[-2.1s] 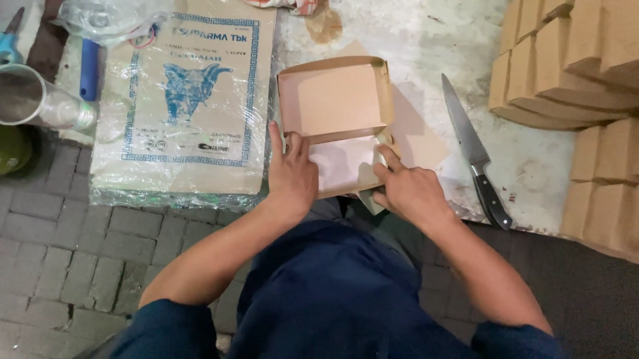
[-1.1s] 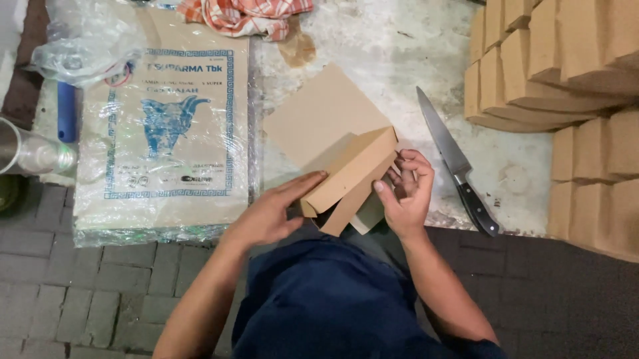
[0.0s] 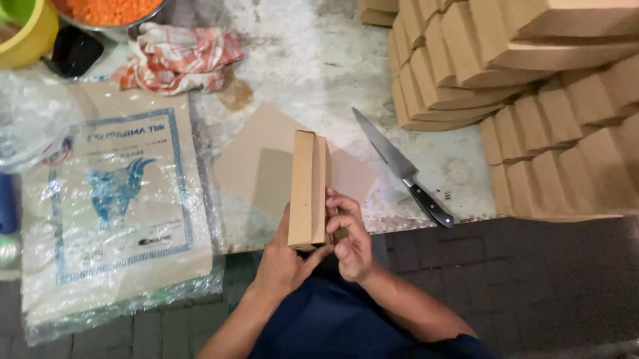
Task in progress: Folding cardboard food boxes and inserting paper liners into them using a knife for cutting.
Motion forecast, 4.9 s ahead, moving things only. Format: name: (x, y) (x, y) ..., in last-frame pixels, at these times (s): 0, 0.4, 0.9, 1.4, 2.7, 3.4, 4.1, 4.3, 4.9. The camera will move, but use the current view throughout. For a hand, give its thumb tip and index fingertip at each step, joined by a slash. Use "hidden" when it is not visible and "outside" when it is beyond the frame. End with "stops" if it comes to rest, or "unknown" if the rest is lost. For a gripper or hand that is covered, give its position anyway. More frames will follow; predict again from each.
brown cardboard food box: (310, 189) (432, 101) outside outside outside outside hidden hidden hidden
brown cardboard food box: hidden outside outside outside (314, 29) (328, 126) (278, 51) (270, 35) (253, 48)
left hand: (339, 243)/(292, 197) (326, 163)/(341, 130) outside outside (283, 77)/(279, 46) (245, 153)/(245, 131) (192, 36)/(211, 60) outside/(216, 20) (298, 258)/(298, 215)
right hand: (342, 248)/(334, 233) (358, 210)/(358, 196) (364, 206)/(364, 202) (360, 204)/(359, 202) (355, 199)/(358, 186) (388, 171)/(374, 139) (349, 180)/(358, 152) (331, 254)/(331, 196) (335, 222)/(318, 213)

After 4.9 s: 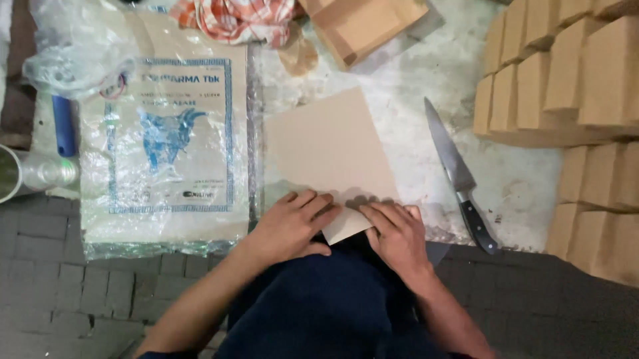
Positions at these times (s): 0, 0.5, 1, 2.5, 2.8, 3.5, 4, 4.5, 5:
large brown liner paper sheet: (329, 162) (335, 158) (331, 155) (327, 151) (327, 153) (330, 150) (327, 149) (333, 156) (339, 160)
black-handled chef's knife: (460, 179) (460, 179) (460, 179) (460, 179) (460, 179) (460, 179) (460, 179) (457, 176) (421, 248)
left hand: (330, 251)/(339, 210) (305, 216)/(308, 211) (299, 198)/(295, 201) (312, 219)/(308, 175) (310, 223)/(307, 177) (338, 189)/(323, 164) (374, 166)/(389, 149) (361, 217)/(377, 172) (359, 194)/(365, 190)
right hand: (372, 221)/(358, 209) (388, 219)/(386, 214) (383, 178)/(394, 170) (313, 209)/(328, 198) (349, 205)/(372, 194) (349, 200)/(365, 172) (338, 234)/(349, 198) (446, 212)/(477, 193) (432, 299)/(444, 284)

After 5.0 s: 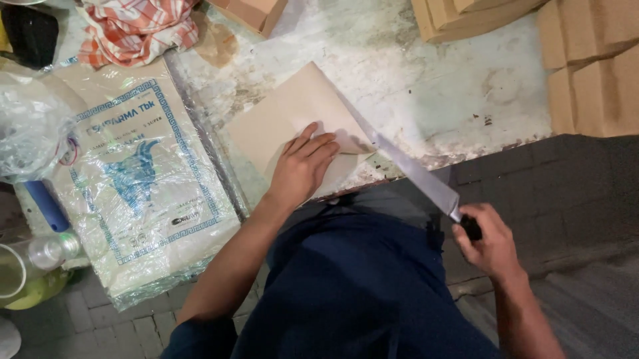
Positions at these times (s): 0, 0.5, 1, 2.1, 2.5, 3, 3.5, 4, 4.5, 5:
brown cardboard food box: (250, 14) (250, 14) (250, 14) (250, 14) (250, 14) (250, 14) (250, 14) (250, 14) outside (226, 75)
large brown liner paper sheet: (300, 130) (324, 144) (326, 141) (341, 151) (343, 159) (338, 160) (331, 163) (316, 179) stops
cut strip of liner paper: hidden hidden hidden hidden hidden hidden (347, 156) (297, 137) (216, 176) (203, 112)
black-handled chef's knife: (424, 182) (398, 194) (380, 182) (402, 190) (395, 166) (412, 152) (435, 125) (401, 77) (402, 89) (403, 104)
left hand: (334, 154)/(338, 148) (374, 219)/(364, 153) (388, 149)/(365, 106) (403, 184)/(388, 128) (391, 159)/(379, 113) (391, 161)/(379, 115) (369, 157)/(347, 95) (296, 137)/(295, 108) (200, 179)/(184, 183) (197, 135)/(166, 108)
right hand: (453, 227)/(459, 208) (414, 236)/(419, 213) (383, 211)/(389, 191) (408, 235)/(415, 220) (390, 211)/(401, 194) (406, 199)/(420, 183) (443, 166)/(458, 147) (409, 102)/(420, 75) (286, 33)/(279, 29) (333, 110)/(318, 97)

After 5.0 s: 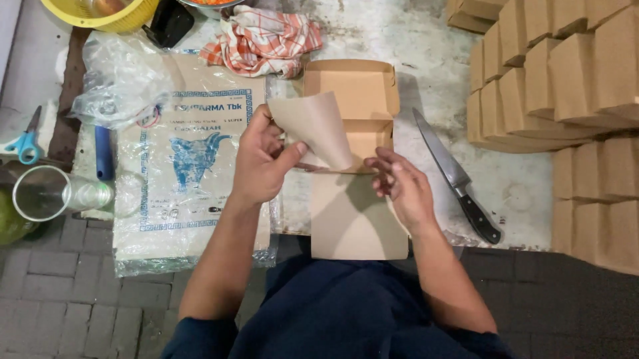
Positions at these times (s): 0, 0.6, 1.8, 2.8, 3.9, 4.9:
cut strip of liner paper: (313, 130) (357, 137) (349, 145) (350, 148) (351, 149) (355, 136)
left hand: (299, 144)/(288, 116) (316, 138)/(312, 131) (310, 155)/(298, 126) (307, 157)/(310, 142) (304, 156)/(310, 136) (310, 246)/(334, 226)
right hand: (394, 165)/(381, 151) (393, 138)/(395, 131) (390, 141)/(400, 141) (391, 155)/(381, 130) (383, 172)/(386, 130) (397, 261)/(392, 230)

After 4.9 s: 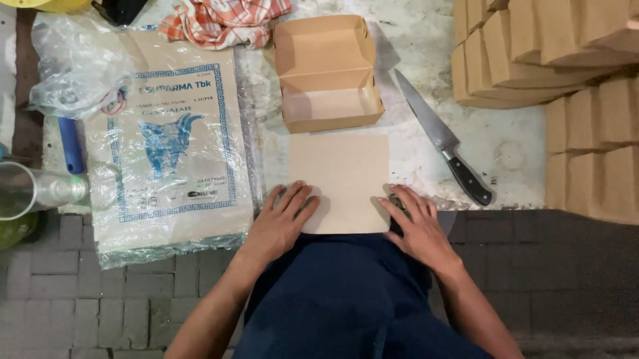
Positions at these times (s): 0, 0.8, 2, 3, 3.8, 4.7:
large brown liner paper sheet: (339, 183) (356, 181) (345, 182) (349, 177) (352, 176) (346, 170)
left hand: (296, 223)/(317, 201) (318, 195)/(314, 199) (308, 190)/(294, 175) (331, 195)/(320, 173) (336, 201)/(321, 173) (345, 234)/(333, 179)
right hand: (386, 231)/(378, 200) (398, 177)/(411, 165) (387, 167)/(400, 167) (381, 171)/(400, 155) (401, 181)/(429, 156) (349, 225)/(345, 195)

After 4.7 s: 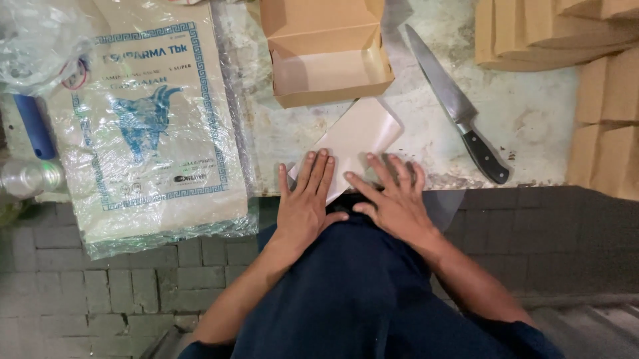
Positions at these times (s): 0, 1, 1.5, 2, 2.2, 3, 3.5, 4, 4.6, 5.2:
large brown liner paper sheet: (347, 148) (354, 146) (363, 146) (357, 140) (363, 137) (406, 125) (412, 133) (423, 137) (416, 132) (419, 131)
black-handled chef's knife: (458, 108) (458, 108) (458, 108) (457, 106) (453, 104) (441, 233) (443, 229) (424, 207) (424, 188) (430, 191)
left hand: (347, 217)/(334, 159) (365, 157)/(368, 130) (378, 145)/(390, 120) (373, 198)/(371, 143) (387, 189)/(382, 153) (395, 189)/(391, 177) (407, 187)/(399, 179) (424, 203)/(422, 168) (443, 165)/(445, 128) (444, 168)/(445, 127)
right hand: (352, 210)/(347, 177) (390, 179)/(392, 147) (398, 220)/(401, 206) (458, 160)/(494, 130) (461, 146)/(475, 125) (452, 274)/(461, 260) (453, 270)/(465, 258) (426, 254)/(436, 236) (413, 232)/(426, 213) (424, 236)/(434, 218)

